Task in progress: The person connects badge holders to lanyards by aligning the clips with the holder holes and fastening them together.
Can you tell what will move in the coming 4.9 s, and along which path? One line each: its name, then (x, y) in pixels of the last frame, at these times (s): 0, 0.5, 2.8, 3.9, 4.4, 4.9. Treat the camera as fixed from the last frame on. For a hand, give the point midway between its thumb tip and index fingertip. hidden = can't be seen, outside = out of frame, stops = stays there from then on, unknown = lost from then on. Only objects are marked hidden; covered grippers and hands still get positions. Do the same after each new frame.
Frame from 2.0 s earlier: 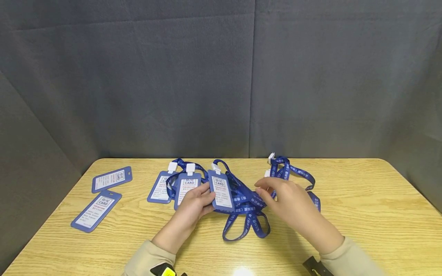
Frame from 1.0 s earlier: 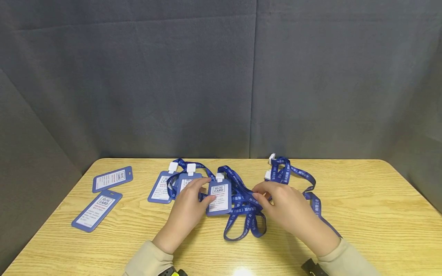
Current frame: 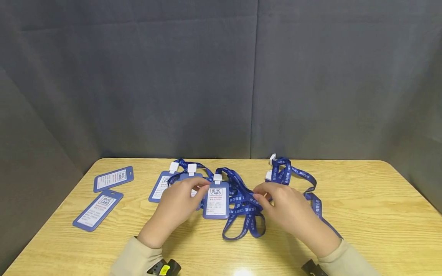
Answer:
blue badge holder: (98, 211) (98, 211) hidden (159, 178) (179, 183) (183, 187)
left hand: (210, 184) (174, 171) unknown
right hand: (253, 192) (253, 192) (251, 195) (248, 197) (249, 192) (265, 162)

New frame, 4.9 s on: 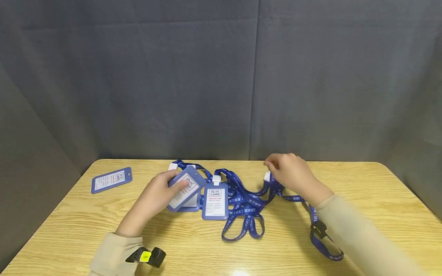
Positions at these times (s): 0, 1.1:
blue lanyard with white clip: (303, 199) (302, 180)

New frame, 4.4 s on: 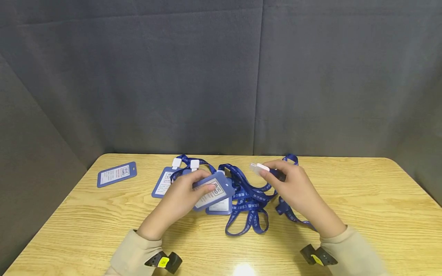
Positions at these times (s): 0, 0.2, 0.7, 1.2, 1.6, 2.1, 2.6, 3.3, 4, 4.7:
blue badge holder: (210, 190) (211, 191) (212, 193) (214, 196) (215, 197) stops
blue lanyard with white clip: (286, 207) (285, 209) (280, 209) (308, 204) (309, 204) (309, 203) (310, 208) (310, 211) stops
left hand: (216, 180) (218, 180) (218, 180) (220, 182) (221, 184) stops
right hand: (260, 168) (256, 171) (249, 177) (244, 182) (244, 184) (243, 185) (242, 185) (241, 184) (240, 186) (240, 187)

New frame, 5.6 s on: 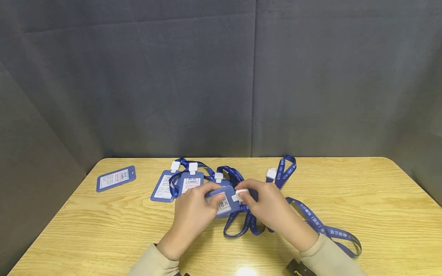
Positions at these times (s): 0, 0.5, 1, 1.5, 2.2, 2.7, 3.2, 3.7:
blue badge holder: (218, 203) (219, 203) (219, 202) (222, 204) (229, 198) (243, 183) (262, 170) hidden
blue lanyard with white clip: (309, 215) (309, 214) (309, 214) (309, 214) (307, 212) (286, 210) (300, 206) hidden
right hand: (238, 189) (238, 187) (238, 187) (234, 195) (244, 188) (261, 175) (277, 162) unknown

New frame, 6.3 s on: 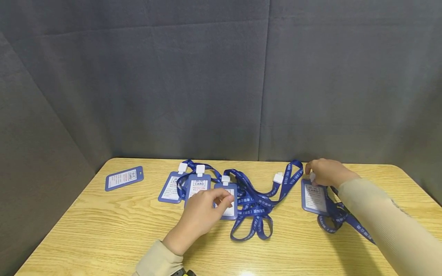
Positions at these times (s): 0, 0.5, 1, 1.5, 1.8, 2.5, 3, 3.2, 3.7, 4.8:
blue lanyard with white clip: (338, 215) (337, 214) (366, 212) stops
blue lanyard with white clip: (279, 192) (279, 192) (279, 192) (279, 192) (278, 193) (277, 195) (277, 195) (277, 195) (279, 182) (289, 173)
right hand: (306, 178) (304, 176) (291, 168) (279, 171) (275, 175) (271, 176) (268, 175) (268, 174) (270, 154) (320, 126)

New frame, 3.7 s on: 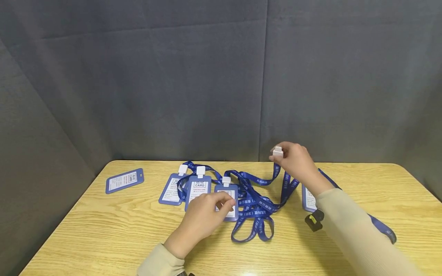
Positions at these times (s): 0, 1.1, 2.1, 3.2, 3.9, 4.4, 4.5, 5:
blue lanyard with white clip: (280, 182) (290, 174) (288, 177) stops
left hand: (235, 199) (236, 200) (223, 197) (168, 172) (139, 175) (138, 177) (138, 177) (134, 179)
right hand: (271, 155) (320, 126) (304, 132) (297, 135) (293, 136) stops

